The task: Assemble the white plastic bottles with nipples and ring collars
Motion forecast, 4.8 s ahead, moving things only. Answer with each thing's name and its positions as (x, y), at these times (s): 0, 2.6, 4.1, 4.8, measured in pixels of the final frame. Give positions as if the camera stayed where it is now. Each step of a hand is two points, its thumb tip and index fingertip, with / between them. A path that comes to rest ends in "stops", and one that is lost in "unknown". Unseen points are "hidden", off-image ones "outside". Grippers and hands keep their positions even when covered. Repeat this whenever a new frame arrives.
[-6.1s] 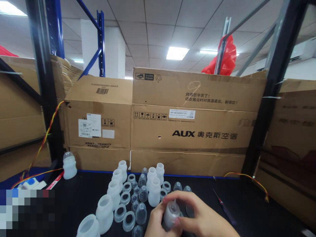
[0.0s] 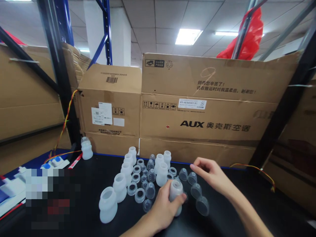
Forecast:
white plastic bottle: (175, 201) hidden (223, 174) (223, 174)
ring collar with nipple: (176, 187) hidden (222, 166) (222, 166)
clear dome cap: (202, 205) (184, 181) (223, 162) (223, 162)
translucent ring collar: (169, 178) (169, 178) (169, 178) (182, 192)
right hand: (192, 169)/(199, 176) (182, 180)/(179, 173) (201, 169)/(197, 169) (190, 196)/(186, 194)

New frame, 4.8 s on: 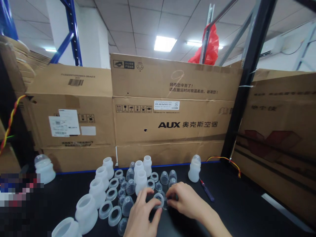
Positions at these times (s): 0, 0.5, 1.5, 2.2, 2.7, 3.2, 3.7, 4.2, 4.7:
translucent ring collar: (158, 200) (162, 195) (160, 196) (156, 193) (149, 194) (150, 195) (143, 197) (140, 198) (135, 200)
clear silicone nipple: (165, 203) (165, 196) (164, 197) (162, 193) (156, 194) (154, 193) (152, 192) (153, 191) (150, 192)
left hand: (158, 205)/(161, 205) (162, 201)/(163, 193) (159, 195)/(158, 191) (158, 194)/(156, 187) (156, 191)/(155, 185) (155, 190)/(155, 186) (154, 188)/(154, 185) (154, 190)/(157, 186) (150, 191)/(151, 194)
right hand: (170, 200)/(165, 199) (165, 194)/(163, 197) (164, 201)/(165, 197) (162, 197)/(159, 183) (160, 210)/(153, 182) (155, 190)/(153, 191) (151, 190)/(150, 192) (151, 190)/(152, 194) (151, 194)/(146, 191)

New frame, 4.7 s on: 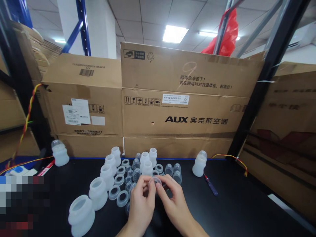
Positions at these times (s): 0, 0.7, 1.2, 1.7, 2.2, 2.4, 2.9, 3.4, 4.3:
left hand: (156, 181)/(157, 184) (158, 181)/(152, 189) (160, 182)/(158, 187) (158, 180)/(158, 182) (159, 180)/(158, 184) (158, 181)/(157, 181) (160, 182)/(159, 189) (160, 182)/(158, 192) (161, 182)/(158, 193)
right hand: (157, 183)/(152, 180) (157, 183)/(151, 182) (161, 179)/(155, 177) (159, 180)/(153, 176) (159, 180)/(154, 177) (160, 182)/(156, 175) (161, 182)/(156, 178) (160, 182)/(156, 180) (162, 182)/(164, 179)

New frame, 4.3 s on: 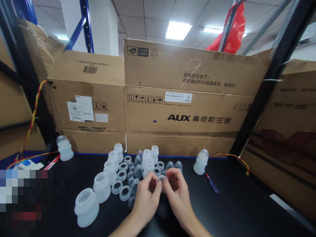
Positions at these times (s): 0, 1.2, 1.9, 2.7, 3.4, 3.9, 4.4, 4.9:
translucent ring collar: (162, 180) (159, 177) (163, 171) (159, 169) (159, 171) (162, 174) (165, 175) (165, 176)
clear silicone nipple: (162, 180) (160, 174) (164, 168) (160, 166) (160, 167) (163, 172) (166, 173) (165, 173)
white plastic bottle: (149, 167) (149, 167) (157, 181) (157, 181) (157, 181) (159, 186) (162, 187) (162, 188)
left hand: (163, 179)/(160, 189) (157, 176)/(157, 174) (160, 181)/(156, 167) (159, 180)/(154, 162) (159, 180)/(155, 162) (162, 186)/(161, 165) (165, 188)/(161, 165) (163, 187)/(159, 164)
right hand: (164, 178)/(165, 175) (160, 178)/(157, 174) (163, 175)/(164, 167) (164, 174)/(164, 176) (167, 174)/(167, 164) (163, 178)/(167, 160) (165, 178)/(167, 161) (163, 179)/(169, 159)

